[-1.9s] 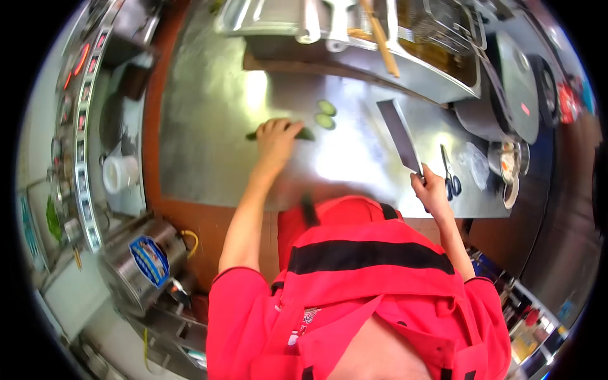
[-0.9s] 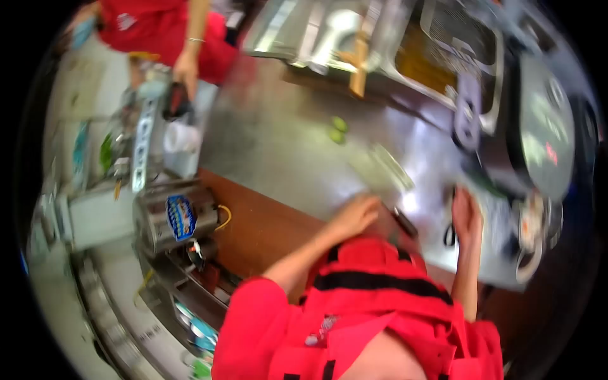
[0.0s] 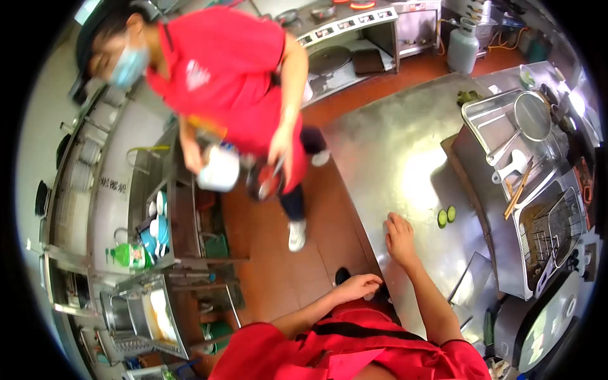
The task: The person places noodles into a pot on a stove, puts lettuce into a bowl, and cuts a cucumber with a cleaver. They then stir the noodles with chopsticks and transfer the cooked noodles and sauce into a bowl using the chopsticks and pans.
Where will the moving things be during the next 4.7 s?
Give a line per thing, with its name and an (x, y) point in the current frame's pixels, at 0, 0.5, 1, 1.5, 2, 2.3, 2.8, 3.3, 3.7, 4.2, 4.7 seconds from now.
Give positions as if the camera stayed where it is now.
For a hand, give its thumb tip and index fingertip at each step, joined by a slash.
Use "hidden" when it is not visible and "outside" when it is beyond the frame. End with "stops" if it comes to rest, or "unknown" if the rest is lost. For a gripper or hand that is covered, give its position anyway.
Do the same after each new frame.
left hand: (377, 286)/(380, 283) (372, 175)/(372, 166) (293, 194)/(300, 199) (278, 126)/(281, 127) (315, 58)/(319, 60) (330, 44)/(334, 48) (333, 30)/(337, 34) (357, 37)/(358, 42) (370, 16)/(371, 20) (365, 23)/(366, 25) outside
right hand: (391, 235)/(390, 223) (386, 232)/(383, 219) (361, 117)/(363, 110) (358, 108)/(360, 107) (351, 89)/(353, 91) (346, 50)/(346, 48) (375, 37)/(377, 38) outside outside outside outside

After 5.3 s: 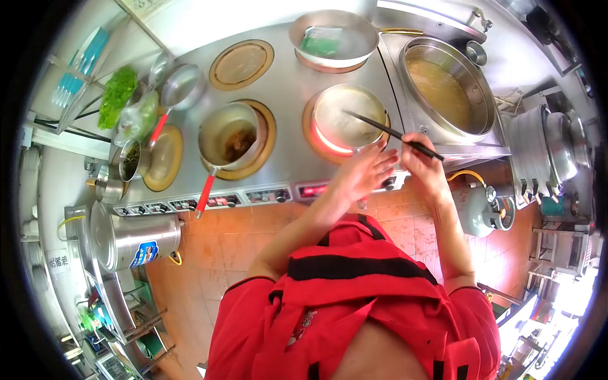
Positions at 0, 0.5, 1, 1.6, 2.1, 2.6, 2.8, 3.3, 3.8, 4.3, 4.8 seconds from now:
long black chopsticks: (393, 133) (396, 135) (409, 125) (445, 154) (411, 229) (411, 248) (423, 237) (357, 175) (363, 202) (388, 215) (436, 256)
red-handled saucepan for noodles: (350, 117) (350, 117) (350, 117) (350, 117) (350, 117) (350, 117) (350, 117) (349, 117) (349, 116) (377, 127) (446, 164)
red-handled saucepan with brown sauce: (231, 136) (231, 136) (231, 136) (231, 136) (231, 136) (231, 136) (232, 136) (232, 137) (235, 135) (284, 125) (342, 118)
clump of pale cooked noodles: (350, 118) (346, 121) (349, 117) (349, 120) (349, 120) (349, 120) (349, 120) (349, 120) (349, 118) (376, 128) (443, 163)
left hand: (375, 147)/(384, 144) (255, 194)/(262, 188) (236, 194)/(242, 189) (218, 202)/(223, 194) (197, 196)/(199, 189) (198, 197)/(198, 190) (202, 194)/(205, 189) (224, 198)/(225, 201) (233, 199)/(231, 202) (268, 192)/(265, 195) (325, 178)/(320, 180)
right hand: (404, 156)/(405, 140) (396, 130)/(393, 131) (412, 120)/(408, 120) (477, 156)/(468, 157) (446, 197)/(441, 206) (477, 219)/(469, 230) (471, 207)/(463, 204) (346, 186)/(353, 187) (350, 185)/(353, 185) (382, 201)/(383, 200) (435, 240)/(435, 239)

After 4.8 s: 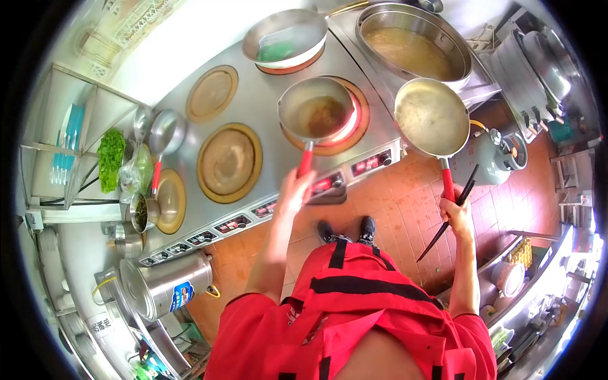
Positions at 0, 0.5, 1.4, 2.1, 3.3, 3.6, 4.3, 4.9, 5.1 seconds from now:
long black chopsticks: (449, 217) (466, 221) (442, 189) (540, 147) (395, 84) (389, 83) (398, 88) (392, 69) (386, 71)
red-handled saucepan for noodles: (431, 118) (458, 126) (411, 108) (403, 96) (406, 151) (397, 193) (358, 271) (374, 294) (379, 296)
clump of pale cooked noodles: (427, 118) (455, 127) (409, 110) (402, 98) (407, 152) (396, 194) (360, 266) (374, 287) (376, 288)
left hand: (313, 172)/(310, 176) (322, 163)/(326, 169) (431, 163)/(435, 165) (426, 143)/(429, 149) (435, 216)/(431, 220) (431, 254)/(426, 257) (415, 299)/(410, 299) (432, 293)/(434, 298) (438, 290)/(441, 295)
right hand: (444, 200)/(444, 199) (465, 204)/(466, 204) (434, 176)/(433, 174) (564, 129)/(551, 122) (400, 73)/(394, 75) (401, 72)/(392, 73) (408, 75)/(401, 74) (400, 55)/(392, 58) (395, 56)/(389, 60)

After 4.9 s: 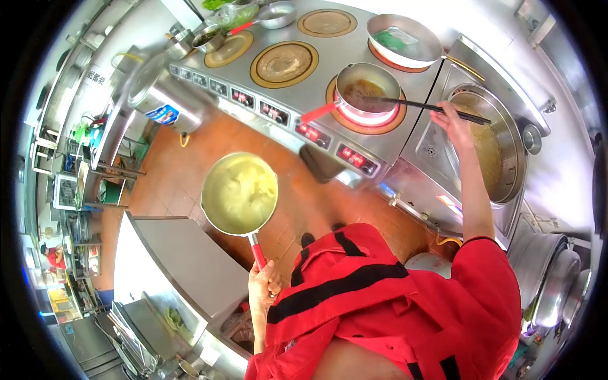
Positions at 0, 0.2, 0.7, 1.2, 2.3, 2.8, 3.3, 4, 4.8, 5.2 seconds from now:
long black chopsticks: (430, 108) (427, 108) (438, 100) (439, 101) (197, 317) (174, 344) (221, 377) outside outside outside
red-handled saucepan for noodles: (239, 194) (240, 198) (244, 206) (245, 209) (204, 333) (217, 376) outside outside outside outside
clump of pale cooked noodles: (245, 191) (245, 193) (249, 202) (249, 205) (208, 325) (223, 368) outside outside stops
left hand: (270, 261)/(267, 267) (276, 265)/(273, 272) (283, 270)/(281, 277) (287, 271)/(283, 276) (258, 351)/(258, 347) (255, 372)/(259, 375) outside outside outside outside
right hand: (445, 104)/(440, 104) (443, 104)/(438, 105) (453, 97)/(449, 98) (461, 95)/(456, 95) (185, 308)/(188, 309) (158, 339)/(163, 341) (197, 369)/(205, 372) outside outside outside

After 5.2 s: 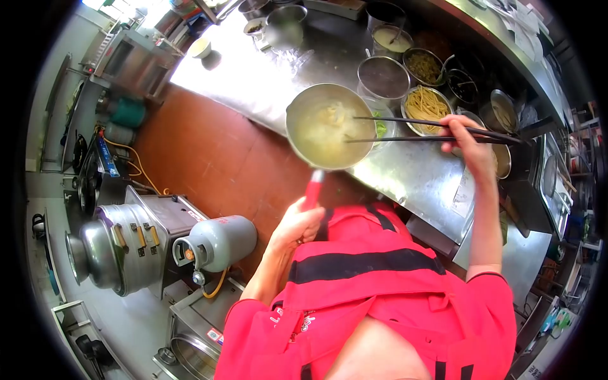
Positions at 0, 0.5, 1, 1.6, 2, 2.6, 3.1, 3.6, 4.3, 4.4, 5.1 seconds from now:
long black chopsticks: (433, 132) (405, 134) (436, 120) (459, 133) (451, 152) (436, 156) (420, 150) (445, 147) (436, 159) (435, 157) (450, 162)
red-handled saucepan for noodles: (331, 126) (367, 89) (364, 84) (363, 76) (361, 71) (357, 76) (369, 82) (396, 84) (393, 88) (394, 90) (402, 95)
clump of pale cooked noodles: (333, 123) (325, 113) (340, 90) (373, 91) (371, 109) (362, 126) stops
left hand: (323, 210)/(317, 209) (325, 194)/(318, 197) (319, 183)/(312, 186) (313, 179)/(307, 178) (309, 178)/(303, 181) (306, 179)/(301, 182) (309, 179)/(304, 180) (313, 177)/(308, 178) (309, 178)/(303, 176) stops
right hand: (453, 121)/(444, 121) (440, 136)/(426, 134) (479, 133)/(465, 128) (500, 154)/(486, 146) (486, 165)/(473, 159) (463, 162)/(452, 157) (422, 148)/(416, 144) (455, 142)/(447, 141) (443, 155)/(436, 154) (445, 154)/(438, 154) (478, 167)/(468, 163)

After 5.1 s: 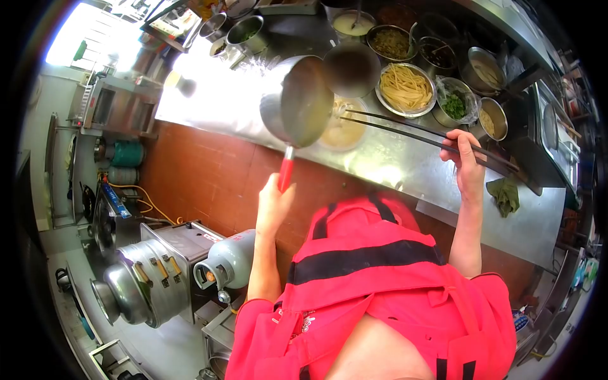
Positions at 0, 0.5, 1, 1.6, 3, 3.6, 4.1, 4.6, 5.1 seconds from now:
long black chopsticks: (430, 138) (399, 123) (381, 149) (388, 98) (281, 374) outside outside outside outside
red-handled saucepan for noodles: (297, 102) (224, 120) (176, 132) hidden outside hidden hidden hidden hidden
left hand: (293, 185)/(287, 183) (269, 179)/(267, 182) (256, 162)/(252, 167) (243, 203)/(255, 200) outside/(371, 374) (390, 361)/(389, 358) (387, 364)/(385, 361) (393, 361)/(393, 356) (402, 365)/(401, 361)
right hand: (463, 137)/(451, 134) (458, 135)/(445, 129) (404, 148)/(395, 144) (453, 79)/(442, 78) (273, 375)/(275, 375) outside outside outside outside

